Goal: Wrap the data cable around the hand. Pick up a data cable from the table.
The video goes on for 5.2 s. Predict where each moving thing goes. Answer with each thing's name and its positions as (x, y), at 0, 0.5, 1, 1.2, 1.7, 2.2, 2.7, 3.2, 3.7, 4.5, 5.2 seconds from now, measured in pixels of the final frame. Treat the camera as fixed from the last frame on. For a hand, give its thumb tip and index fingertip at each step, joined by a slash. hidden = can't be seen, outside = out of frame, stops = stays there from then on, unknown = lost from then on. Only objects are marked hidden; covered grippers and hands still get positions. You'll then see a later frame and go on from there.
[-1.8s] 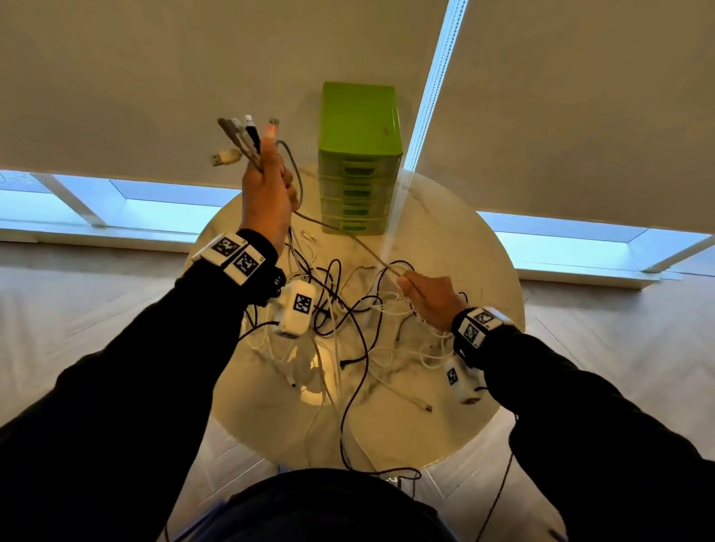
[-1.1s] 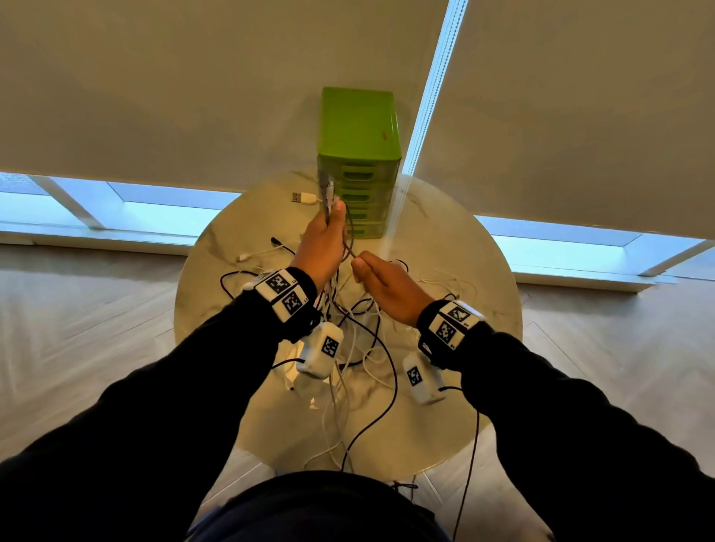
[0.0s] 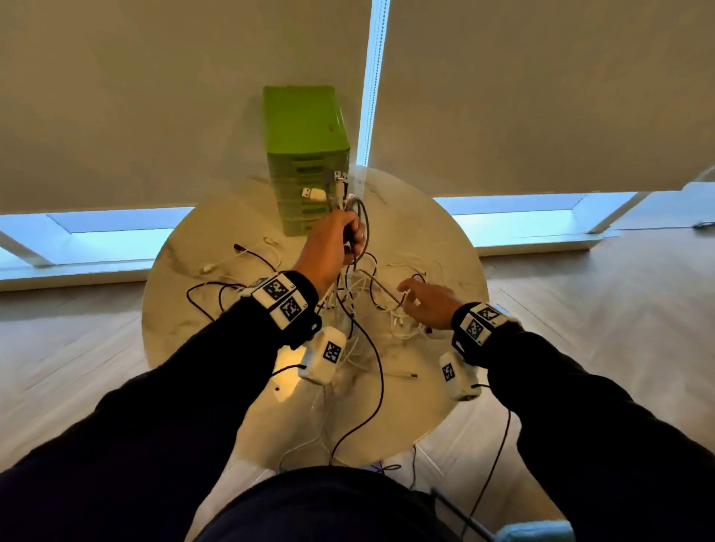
bundle of data cables: (349, 257) (430, 276) (445, 270) (468, 284) (429, 276) (423, 279) (443, 282) (394, 243) (377, 279) (333, 299) (319, 329)
left hand: (349, 216)/(353, 229) (447, 227)/(452, 245) (463, 208)/(468, 234) (477, 216)/(481, 242) (429, 225)/(431, 251) (416, 215)/(422, 241) (445, 233)/(435, 257) (369, 160)/(376, 184) (372, 200)/(354, 233) (344, 229)/(337, 239) (323, 265)/(305, 280)
right hand: (404, 304)/(398, 290) (433, 288)/(430, 293) (544, 319)/(537, 327) (522, 330)/(522, 300) (468, 281)/(464, 291) (455, 319)/(460, 276) (468, 285)/(488, 306) (444, 348)/(456, 345) (389, 339)/(395, 302) (374, 383)/(377, 368) (402, 378)/(387, 372)

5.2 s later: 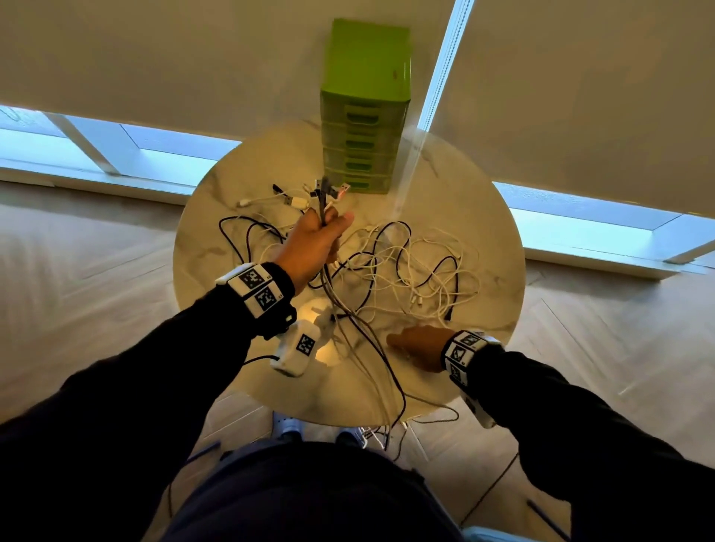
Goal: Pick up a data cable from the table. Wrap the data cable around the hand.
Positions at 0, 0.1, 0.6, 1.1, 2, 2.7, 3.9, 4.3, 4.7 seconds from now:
bundle of data cables: (328, 282) (329, 282) (353, 283) (363, 269) (335, 214) (345, 215) (320, 218) (278, 193) (353, 235)
white data cable: (374, 313) (377, 318) (410, 246) (380, 254) (379, 255) (352, 212) (371, 221) (368, 193) (393, 233)
left hand: (348, 217)/(324, 227) (348, 219)/(324, 229) (390, 225)/(392, 220) (398, 215)/(396, 219) (334, 127)/(345, 138) (345, 146)/(366, 170) (339, 122)/(354, 122) (285, 78)/(303, 106) (381, 156)/(390, 169)
right hand: (405, 355)/(392, 345) (408, 348)/(391, 338) (405, 204)/(412, 186) (386, 238)/(379, 254) (397, 277)/(402, 294) (350, 219)/(352, 236) (384, 233)/(389, 249) (427, 233)/(429, 247) (419, 245)/(419, 184)

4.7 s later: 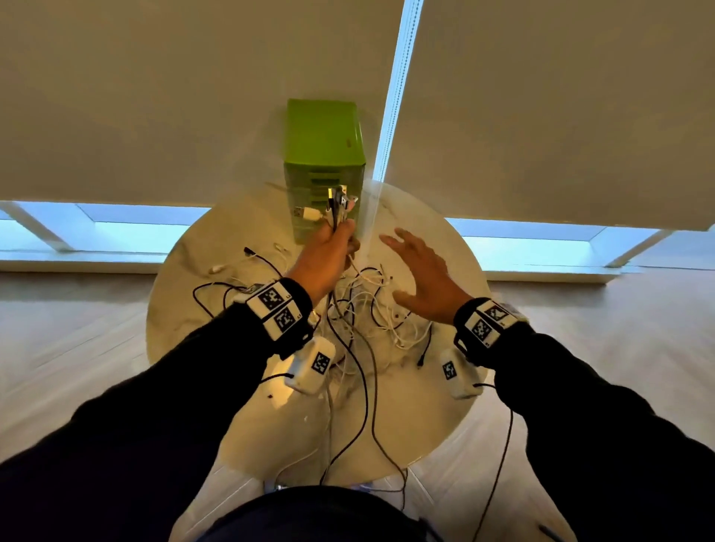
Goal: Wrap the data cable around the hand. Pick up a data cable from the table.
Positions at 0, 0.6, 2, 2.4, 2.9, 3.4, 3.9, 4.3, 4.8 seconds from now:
bundle of data cables: (333, 293) (367, 298) (390, 313) (385, 274) (354, 307) (305, 307) (291, 297) (291, 308) (294, 302)
white data cable: (369, 285) (442, 316) hidden hidden hidden hidden hidden hidden hidden
white data cable: hidden hidden hidden hidden hidden hidden (323, 286) (315, 302) (327, 266)
left hand: (349, 220)/(359, 230) (378, 217)/(387, 229) (417, 247)/(423, 276) (364, 223)/(356, 238) (347, 224)/(356, 234) (294, 237)/(304, 243) (290, 235)/(286, 235) (292, 244)/(291, 247) (294, 248)/(288, 253)
right hand: (394, 292)/(386, 238) (479, 345)/(487, 355) (352, 348)/(363, 369) (459, 300)/(470, 301) (396, 382)/(406, 368) (355, 408)/(363, 391) (337, 278)/(334, 281) (324, 298)/(319, 292) (322, 246)/(329, 249)

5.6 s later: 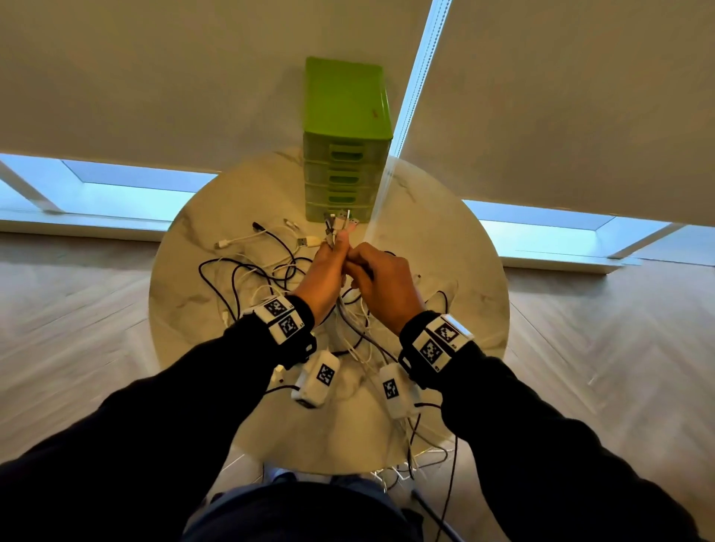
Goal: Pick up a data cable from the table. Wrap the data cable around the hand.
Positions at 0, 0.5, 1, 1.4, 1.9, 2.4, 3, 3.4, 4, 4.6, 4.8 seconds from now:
bundle of data cables: (341, 311) (317, 266) (323, 293) (317, 247) (306, 281) (314, 260) (306, 282) (349, 286) (419, 298) (381, 293) (394, 308)
white data cable: (353, 293) (357, 289) (346, 224) (344, 265) (362, 194) (350, 251) (363, 202) (391, 282) (440, 300) (458, 308) (423, 315)
left hand: (347, 226)/(365, 231) (292, 179)/(322, 195) (319, 212)/(340, 239) (285, 168)/(299, 184) (321, 193)/(328, 215) (312, 174)/(318, 193) (323, 190)/(325, 216) (379, 245)/(374, 236) (450, 237)/(462, 244) (394, 221)/(402, 238) (411, 241)/(418, 261)
right hand: (348, 263)/(345, 264) (376, 302)/(380, 316) (348, 229)/(343, 237) (358, 281)/(362, 298) (375, 219)/(379, 238) (360, 261)/(362, 281) (372, 213)/(373, 230) (391, 275)/(376, 262) (418, 319)/(421, 305) (499, 370)/(503, 352) (409, 346)/(414, 287)

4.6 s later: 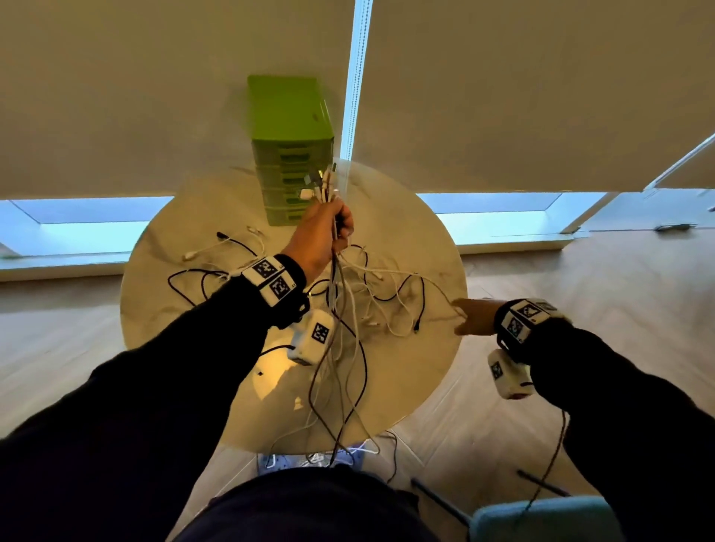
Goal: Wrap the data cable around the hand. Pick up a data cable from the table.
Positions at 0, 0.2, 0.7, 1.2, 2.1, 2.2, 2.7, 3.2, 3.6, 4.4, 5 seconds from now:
bundle of data cables: (335, 268) (348, 280) (333, 277) (359, 273) (329, 262) (323, 265) (291, 261) (265, 282) (272, 300) (284, 280) (303, 282)
white data cable: (408, 275) (375, 283) (390, 248) hidden hidden hidden hidden hidden hidden hidden hidden
white data cable: hidden hidden hidden hidden hidden hidden hidden (345, 270) (326, 302) (339, 219) (302, 252)
left hand: (338, 203)/(344, 216) (355, 219)/(362, 235) (331, 210)/(345, 226) (376, 207)/(383, 222) (307, 164)/(311, 177) (304, 171)/(304, 180) (257, 192)/(254, 210) (248, 216)/(239, 226) (258, 232)/(251, 241) (273, 224)/(271, 220) (293, 213)/(301, 227)
right hand: (456, 330)/(459, 315) (368, 315)/(368, 264) (416, 264)/(422, 273) (328, 313)/(323, 294) (364, 361)/(366, 333) (355, 368)/(358, 340) (358, 302)/(365, 298) (311, 295)/(320, 309) (315, 339)/(325, 334) (343, 220)/(336, 231) (302, 254)/(292, 250)

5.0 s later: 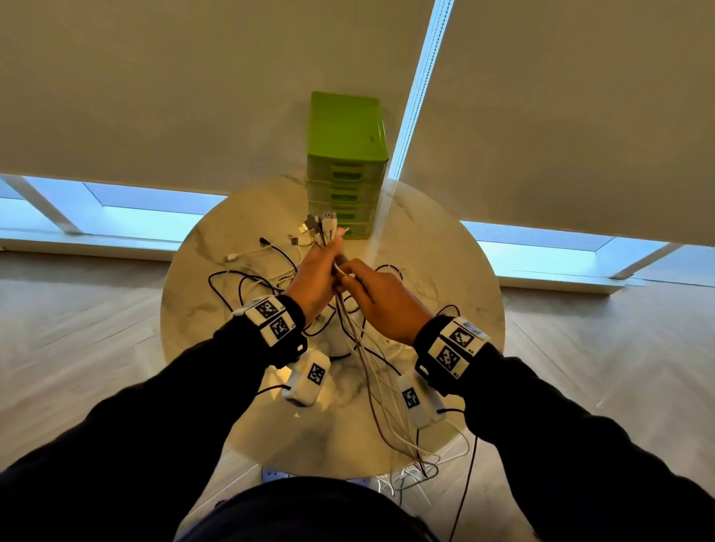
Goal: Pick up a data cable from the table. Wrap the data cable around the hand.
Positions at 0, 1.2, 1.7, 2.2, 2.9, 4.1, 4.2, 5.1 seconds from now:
bundle of data cables: (341, 304) (325, 261) (307, 261) (326, 263) (356, 268) (394, 293) (386, 289) (406, 288)
white data cable: (344, 274) (341, 269) (363, 251) (347, 257) (404, 293) (411, 286) (415, 279) hidden
left hand: (341, 233)/(346, 248) (317, 206)/(321, 221) (306, 192)/(310, 213) (320, 190)/(335, 208) (362, 199)/(374, 209) (404, 224)/(412, 247) (392, 225)/(405, 244) (414, 223)/(418, 246)
right hand: (345, 277)/(335, 271) (342, 283)/(349, 301) (408, 262)/(417, 282) (353, 267)/(357, 287) (439, 315)/(434, 308) (410, 292)/(411, 299) (425, 283)/(425, 295) (408, 332)/(436, 349)

